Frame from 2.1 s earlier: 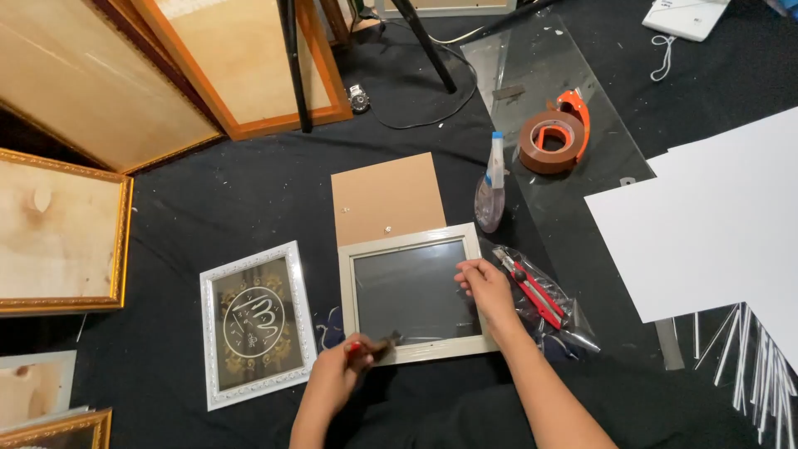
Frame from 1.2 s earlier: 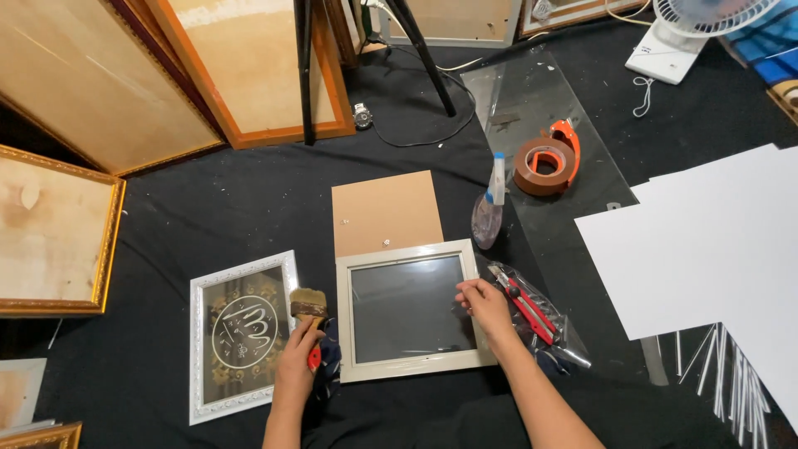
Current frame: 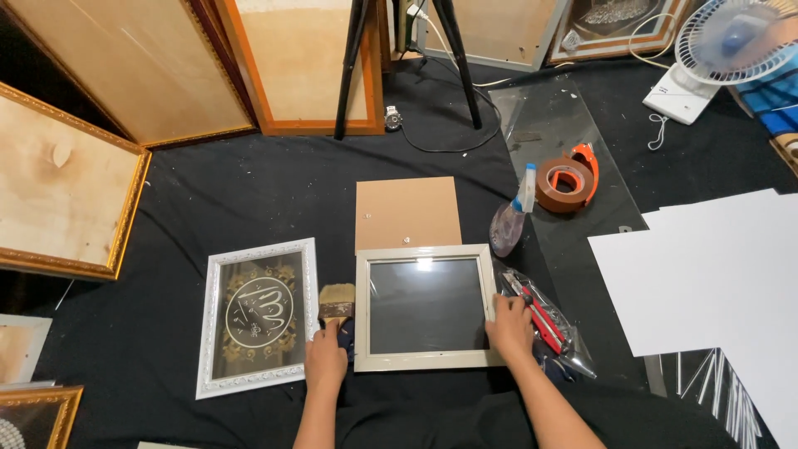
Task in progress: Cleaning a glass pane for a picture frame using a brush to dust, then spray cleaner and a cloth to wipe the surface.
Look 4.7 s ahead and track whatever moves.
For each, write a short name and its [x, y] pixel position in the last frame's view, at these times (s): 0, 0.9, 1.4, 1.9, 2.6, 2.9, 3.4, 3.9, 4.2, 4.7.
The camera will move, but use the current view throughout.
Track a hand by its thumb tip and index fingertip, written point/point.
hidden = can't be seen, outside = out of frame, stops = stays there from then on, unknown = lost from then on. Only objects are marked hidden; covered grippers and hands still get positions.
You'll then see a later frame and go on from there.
clear spray bottle with blue nozzle: [510, 221] [526, 292] [503, 384] [488, 381] [512, 334] [526, 229] stops
dark blue cloth: [348, 334] [347, 333] [347, 332] [347, 337] [350, 331] [350, 326] [342, 323] [376, 328] [381, 330] [427, 323]
left hand: [331, 349]/[337, 322] [350, 333]/[352, 336] [367, 357]/[355, 348] [368, 365]/[356, 360] [338, 348]/[340, 340] [337, 343]/[341, 339] [336, 332]/[332, 329] [373, 344]/[371, 333] [383, 351]/[387, 329] [448, 347]/[433, 324]
right hand: [491, 323]/[497, 298] [535, 220]/[525, 255] [462, 317]/[480, 332] [443, 325]/[445, 310] [502, 266]/[509, 255] [523, 207]/[542, 195] [535, 243]/[540, 233] [490, 324]/[495, 308] [487, 325]/[498, 297] [483, 324]/[497, 294]

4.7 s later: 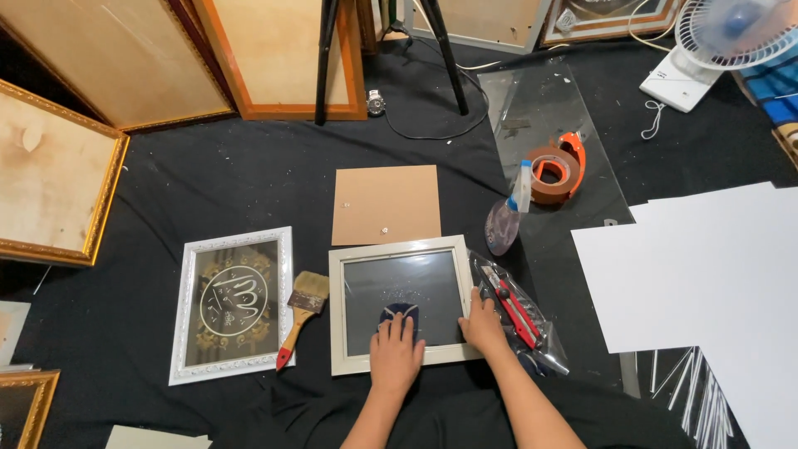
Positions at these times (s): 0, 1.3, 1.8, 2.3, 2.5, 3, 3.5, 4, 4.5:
dark blue cloth: [399, 317] [360, 341] [344, 338] [371, 334] [400, 330] [439, 323] [350, 301] [377, 296] [443, 285]
left hand: [422, 341]/[409, 317] [347, 352]/[365, 347] [324, 355]/[344, 342] [366, 345]/[379, 333] [401, 335]/[406, 336] [446, 325]/[448, 329] [347, 310]/[349, 305] [376, 317]/[377, 294] [456, 305]/[447, 282]

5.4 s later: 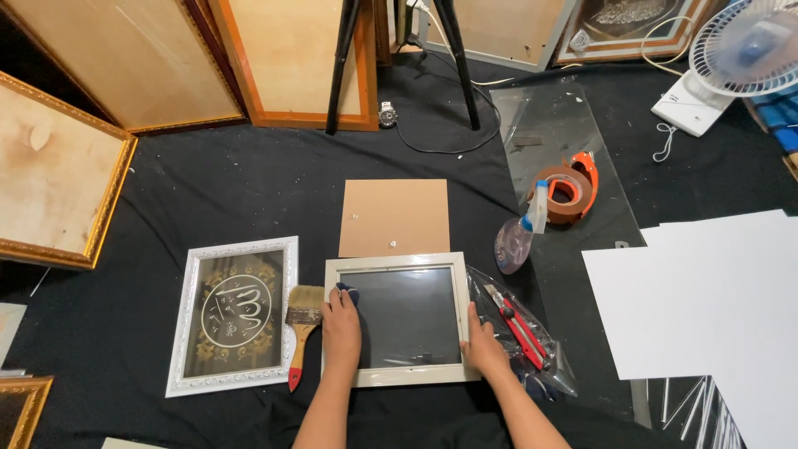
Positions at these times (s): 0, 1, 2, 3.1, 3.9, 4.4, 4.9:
dark blue cloth: [348, 294] [445, 284] [348, 276] [439, 272] [405, 280] [344, 280] [363, 284]
left hand: [339, 315]/[341, 290] [444, 297]/[449, 279] [348, 302]/[357, 286] [452, 289]/[445, 277] [422, 279]/[432, 265] [334, 290]/[345, 272] [367, 296]/[359, 275]

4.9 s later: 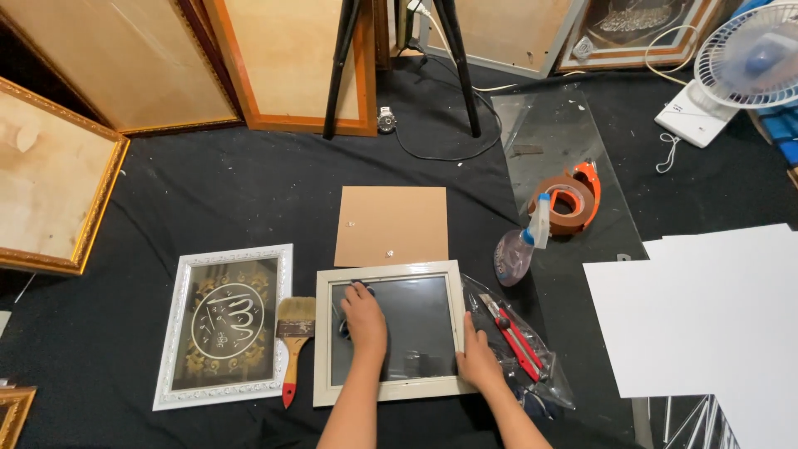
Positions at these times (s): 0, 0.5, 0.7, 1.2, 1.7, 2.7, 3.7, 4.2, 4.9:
dark blue cloth: [358, 293] [431, 287] [440, 288] [367, 303] [358, 304] [405, 317] [405, 317] [434, 324] [339, 338]
left hand: [363, 305]/[354, 284] [438, 304]/[433, 278] [446, 306]/[447, 283] [357, 319]/[363, 295] [362, 326]/[355, 299] [393, 335]/[403, 310] [408, 338]/[405, 310] [431, 337]/[438, 317] [335, 345]/[338, 342]

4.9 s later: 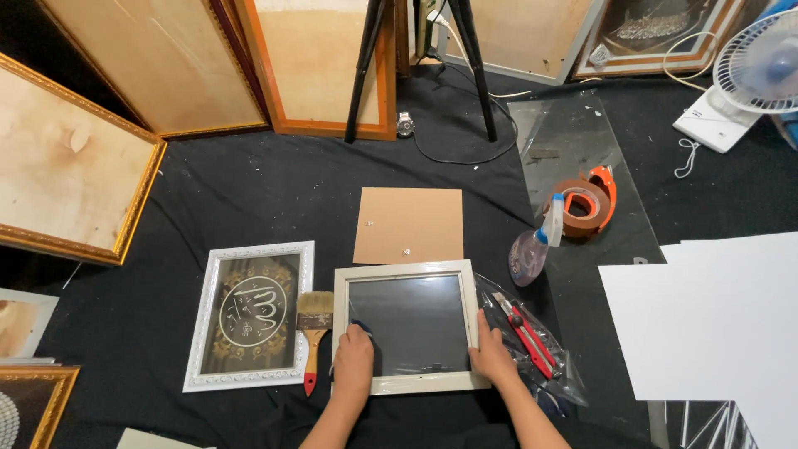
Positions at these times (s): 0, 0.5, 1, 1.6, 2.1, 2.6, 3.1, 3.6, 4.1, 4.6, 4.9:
dark blue cloth: [359, 332] [442, 326] [425, 339] [362, 343] [453, 340] [425, 347] [355, 349] [409, 343] [458, 341] [402, 352] [353, 357]
left hand: [355, 338]/[358, 336] [445, 345]/[445, 320] [422, 350]/[428, 331] [362, 348]/[363, 352] [463, 353]/[465, 349] [427, 357]/[428, 349] [348, 360]/[357, 364] [406, 363]/[415, 341] [460, 358]/[465, 341] [396, 365]/[406, 348] [347, 368]/[350, 363]

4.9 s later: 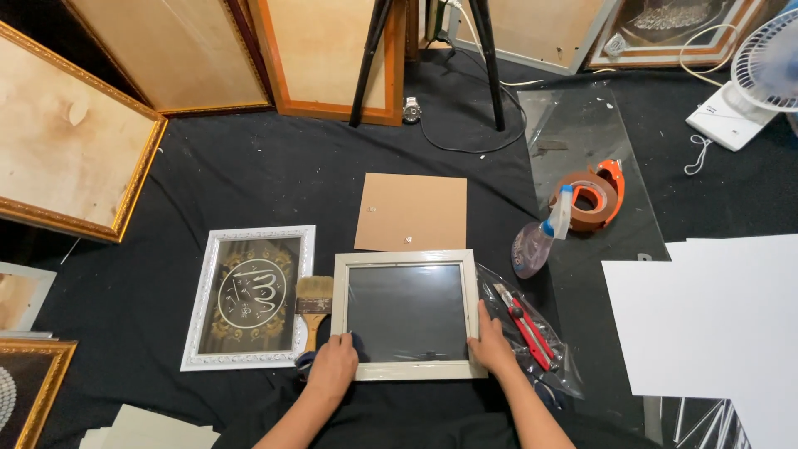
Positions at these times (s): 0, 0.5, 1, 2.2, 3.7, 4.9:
dark blue cloth: [349, 343] [374, 337] [447, 332] [347, 344] [355, 348] [434, 336]
left hand: [343, 354]/[346, 349] [371, 349]/[377, 341] [449, 346]/[454, 330] [345, 350]/[349, 352] [347, 361]/[362, 358] [456, 353]/[466, 353]

